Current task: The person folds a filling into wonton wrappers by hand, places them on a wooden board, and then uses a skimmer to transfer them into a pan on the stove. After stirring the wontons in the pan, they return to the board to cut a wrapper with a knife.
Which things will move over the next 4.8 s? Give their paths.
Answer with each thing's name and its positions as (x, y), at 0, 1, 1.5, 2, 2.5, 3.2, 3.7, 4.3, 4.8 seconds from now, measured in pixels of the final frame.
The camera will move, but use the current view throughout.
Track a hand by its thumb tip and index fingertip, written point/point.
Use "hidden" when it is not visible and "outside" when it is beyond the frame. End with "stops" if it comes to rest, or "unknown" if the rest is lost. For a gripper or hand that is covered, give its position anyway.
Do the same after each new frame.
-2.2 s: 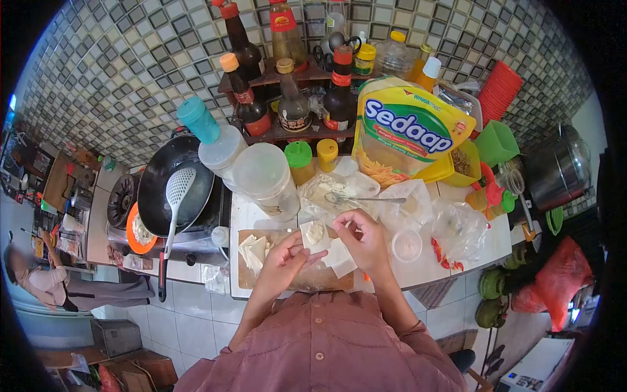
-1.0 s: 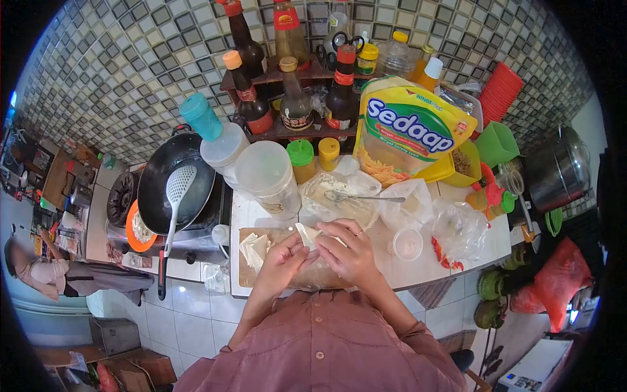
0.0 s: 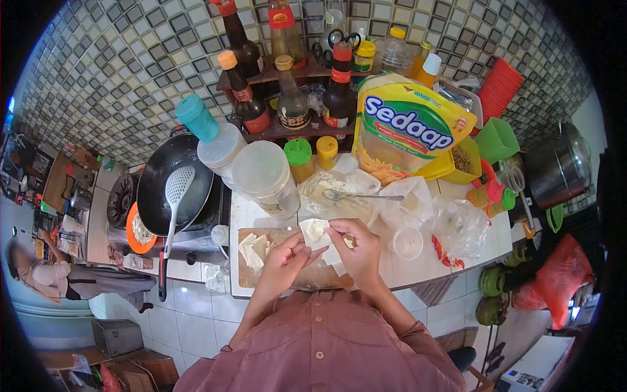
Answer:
white wonton wrapper: (315, 232) (309, 238) (308, 236) (312, 245) (310, 253) (304, 246) (254, 248) (239, 249) (232, 249)
right hand: (331, 231)/(332, 224) (328, 255)/(323, 242) (325, 255)/(320, 245) (328, 250)/(327, 247) (324, 253)/(323, 251) (320, 252)/(319, 251) (352, 247)/(353, 244) (333, 253)/(334, 244) (283, 263)/(264, 248)

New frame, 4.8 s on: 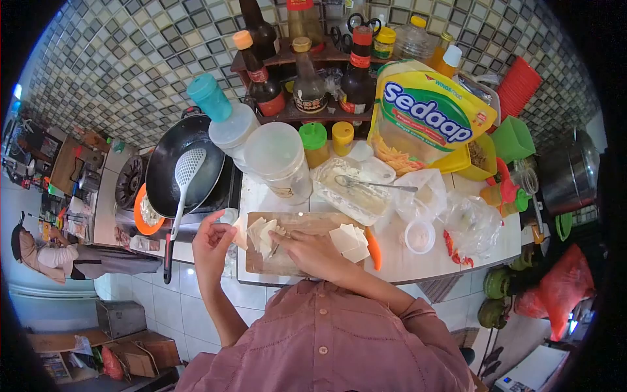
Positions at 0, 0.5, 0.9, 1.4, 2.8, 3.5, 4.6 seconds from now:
white wonton wrapper: (240, 232) (255, 233) (259, 235) (267, 238) hidden hidden hidden
white wonton wrapper: hidden hidden hidden hidden (334, 242) (303, 225) (300, 222)
left hand: (234, 230)/(224, 213) (249, 228)/(243, 212) (253, 229)/(247, 213) (262, 236)/(255, 216) (328, 238)/(329, 233) (295, 217)/(302, 216) (303, 221)/(302, 214)
right hand: (292, 250)/(273, 233) (291, 248)/(270, 233) (293, 255)/(270, 242) (324, 240)/(316, 222) (385, 209)/(388, 203) (405, 198)/(413, 188) (387, 196)/(390, 190)

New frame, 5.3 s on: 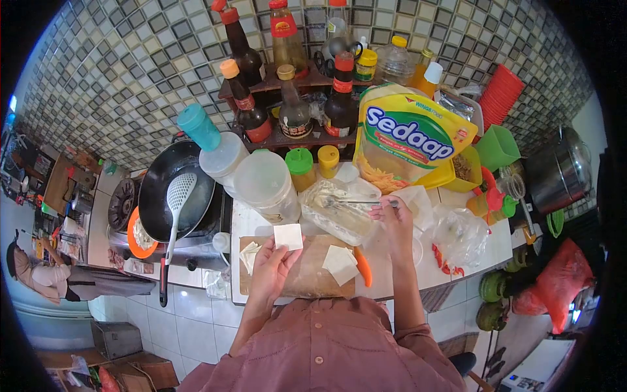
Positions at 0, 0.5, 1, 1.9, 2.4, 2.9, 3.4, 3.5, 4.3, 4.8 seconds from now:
white wonton wrapper: (288, 236) (295, 233) (302, 234) (298, 231) (296, 232) (297, 233) (311, 238) (312, 239) (322, 246) (318, 244)
long metal spoon: (361, 202) (371, 197) (350, 230) (347, 232) (345, 231) (357, 217) (367, 215) (365, 209) stops
left hand: (285, 246)/(289, 232) (289, 244)/(293, 233) (292, 246)/(301, 230) (287, 244)/(293, 227) (287, 245)/(292, 225) (289, 247)/(294, 227) (298, 249)/(305, 235) (299, 249)/(307, 235) (310, 254)/(316, 240) (311, 256)/(317, 238)
right hand: (385, 201)/(380, 200) (421, 201)/(409, 198) (403, 230)/(391, 230) (391, 225)/(382, 229) (391, 223)/(381, 227) (405, 220)/(394, 222) (397, 222)/(391, 219) (396, 225)/(394, 219) (340, 245)/(344, 249) (331, 248)/(332, 243)

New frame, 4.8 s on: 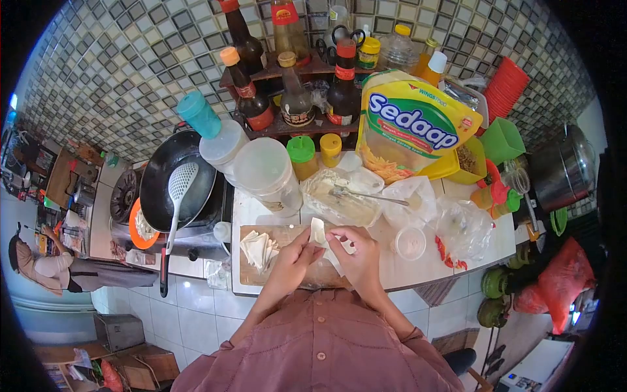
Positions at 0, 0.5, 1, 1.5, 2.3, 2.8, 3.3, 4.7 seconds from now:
white wonton wrapper: (318, 233) (313, 234) (309, 234) (308, 233) (313, 235) (323, 246) (323, 253) hidden
left hand: (312, 245)/(318, 227) (304, 244)/(310, 227) (301, 244)/(310, 227) (301, 246)/(308, 229) (304, 240)/(316, 223) (314, 257)/(311, 225) (313, 260)/(314, 230) (287, 239)/(281, 234)
right hand: (332, 237)/(333, 232) (324, 249)/(323, 242) (322, 251)/(320, 242) (318, 251)/(316, 243) (323, 248)/(323, 247) (323, 246)/(327, 241) (327, 240)/(327, 245) (349, 259)/(362, 251)

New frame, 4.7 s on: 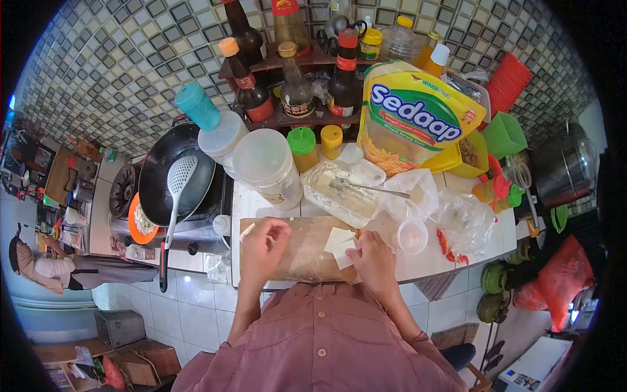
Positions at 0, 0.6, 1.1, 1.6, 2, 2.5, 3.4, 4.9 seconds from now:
white wonton wrapper: (340, 241) (318, 235) (284, 219) (276, 214) (278, 216) (282, 215) (304, 215) (301, 215)
long metal spoon: (369, 188) (369, 188) (368, 186) (369, 184) (369, 182) (360, 184) (364, 198) (356, 211)
left hand: (287, 232)/(281, 227) (308, 235)/(312, 231) (285, 223)/(283, 214) (276, 221)/(280, 210) (281, 222)/(282, 212) (277, 218)/(287, 214) (297, 227)/(303, 211) (292, 229)/(305, 219)
right hand: (350, 252)/(363, 244) (397, 206)/(401, 197) (398, 194)/(395, 188) (390, 185)/(390, 182) (394, 188)/(393, 182) (375, 187)/(373, 186) (419, 191)/(405, 192) (401, 208)/(401, 209)

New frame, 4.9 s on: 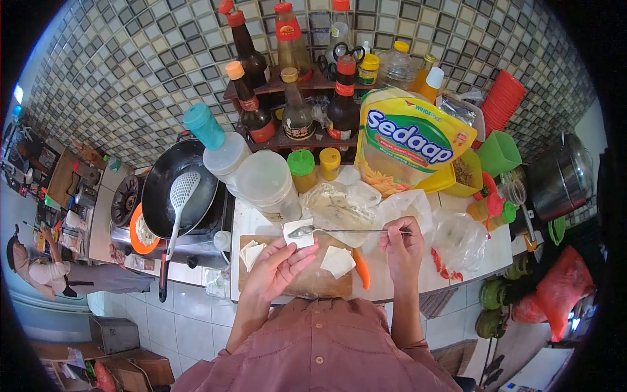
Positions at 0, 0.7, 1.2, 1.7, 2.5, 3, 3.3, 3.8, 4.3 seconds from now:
white wonton wrapper: (299, 233) (295, 234) (297, 237) (309, 243) (311, 246) (302, 247) (302, 247) (306, 250) (308, 252)
long metal spoon: (350, 230) (347, 229) (354, 225) (371, 217) (365, 209) stops
left hand: (290, 246)/(303, 237) (288, 244)/(300, 233) (289, 246)/(302, 236) (302, 254)/(311, 237) (309, 258)/(316, 240) (304, 259)/(312, 242) (301, 257)/(311, 241) (303, 254)/(314, 241) (302, 247)/(310, 243)
right hand: (393, 227)/(393, 228) (389, 228)/(390, 228) (395, 224)/(396, 225) (398, 217)/(397, 215) (328, 246)/(328, 242) (317, 262)/(316, 253) (316, 266)/(315, 257) (322, 256)/(324, 249) (319, 257)/(319, 258)

